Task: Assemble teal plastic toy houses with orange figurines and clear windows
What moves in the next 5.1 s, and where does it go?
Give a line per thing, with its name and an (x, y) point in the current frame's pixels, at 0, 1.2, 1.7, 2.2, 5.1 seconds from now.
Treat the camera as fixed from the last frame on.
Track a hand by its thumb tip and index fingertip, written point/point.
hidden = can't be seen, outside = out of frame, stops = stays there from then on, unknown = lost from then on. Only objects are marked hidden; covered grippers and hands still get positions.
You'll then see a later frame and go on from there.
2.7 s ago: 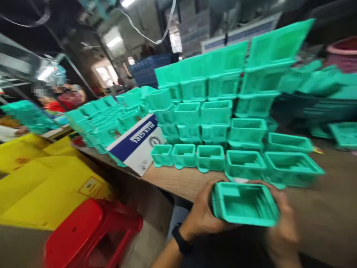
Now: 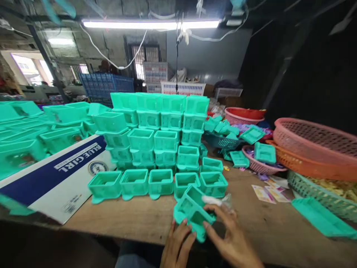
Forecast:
teal toy house body: (192, 212) (202, 226) (249, 216) (245, 212) (243, 190)
teal toy house body: (105, 185) (105, 185) (105, 185) (105, 185) (112, 182)
left hand: (193, 248)/(195, 232) (209, 231)/(205, 213) (227, 216)/(223, 211) (186, 189)/(187, 190) (123, 167)/(114, 174)
right hand: (205, 219)/(203, 209) (199, 212)/(196, 203) (242, 194)/(240, 195) (223, 183)/(219, 180) unknown

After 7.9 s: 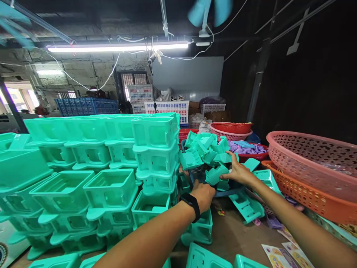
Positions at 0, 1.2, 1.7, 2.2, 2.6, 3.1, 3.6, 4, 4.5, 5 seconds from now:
dark blue plastic basket: (209, 182) hidden hidden (219, 184) (222, 178) (222, 178) (222, 178) (222, 178) (222, 178) (234, 173)
teal plastic house panel: hidden hidden hidden hidden hidden hidden (233, 202) (238, 235) stops
teal plastic house panel: hidden hidden hidden hidden hidden hidden (220, 153) (222, 155) (231, 188) (230, 202)
right hand: (218, 177)/(224, 154) (178, 158)/(182, 157) (172, 156)/(176, 151) (219, 173)/(218, 156) (220, 166)/(218, 153) (226, 166)/(229, 161) (241, 211)/(236, 208) (231, 173)/(226, 161) (261, 190)/(255, 194) (232, 169)/(226, 167)

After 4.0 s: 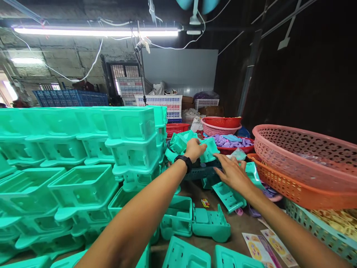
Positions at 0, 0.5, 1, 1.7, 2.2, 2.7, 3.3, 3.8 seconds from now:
dark blue plastic basket: (201, 170) (201, 170) (216, 166) (209, 169) (208, 170) (207, 170) (205, 169) (211, 162)
teal plastic house panel: (208, 149) (211, 181) (209, 195) stops
teal plastic house panel: hidden hidden (206, 146) (209, 142) (207, 137) (231, 196) (217, 233) (217, 233)
left hand: (206, 145)/(202, 146) (223, 207)/(223, 205) (209, 174)/(209, 173) (203, 153)/(213, 147) (209, 145)/(211, 137) (212, 216)/(233, 193) (200, 196)/(197, 189) (207, 158)/(207, 152)
right hand: (217, 166)/(213, 155) (244, 182)/(238, 186) (218, 162)/(213, 160) (212, 161)/(210, 163) (211, 163)/(212, 155) unknown

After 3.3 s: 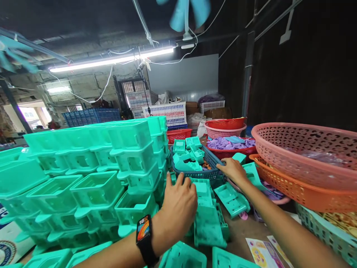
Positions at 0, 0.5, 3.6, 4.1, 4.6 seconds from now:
dark blue plastic basket: (200, 171) (205, 165) (191, 163) (193, 168) (182, 170)
handful of orange figurines: (205, 165) hidden hidden (206, 165) (221, 176)
left hand: (195, 198)/(194, 191) (205, 161)/(206, 155) (217, 178)/(213, 178) (221, 160)/(218, 162) (228, 159)/(225, 163)
right hand: (216, 165)/(220, 165) (210, 167)/(212, 169) (210, 170)/(212, 172) (212, 166)/(214, 172) (230, 180)/(225, 182)

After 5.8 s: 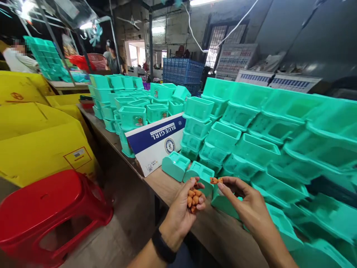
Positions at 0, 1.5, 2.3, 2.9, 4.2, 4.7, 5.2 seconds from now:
handful of orange figurines: (194, 199) (183, 191) (188, 194) (206, 210) (247, 237) hidden hidden
small orange figurine: (216, 180) (182, 163) stops
small orange figurine: hidden (187, 176) (206, 178) stops
small orange figurine: hidden hidden hidden (222, 186) (244, 195) stops
left hand: (198, 177)/(197, 181) (181, 168)/(187, 181) (185, 178)/(194, 179) (205, 184)/(214, 193) (242, 210)/(248, 222) unknown
right hand: (218, 182)/(217, 182) (184, 178)/(181, 174) (207, 178)/(202, 176) (224, 187)/(222, 189) (286, 214)/(277, 215) unknown

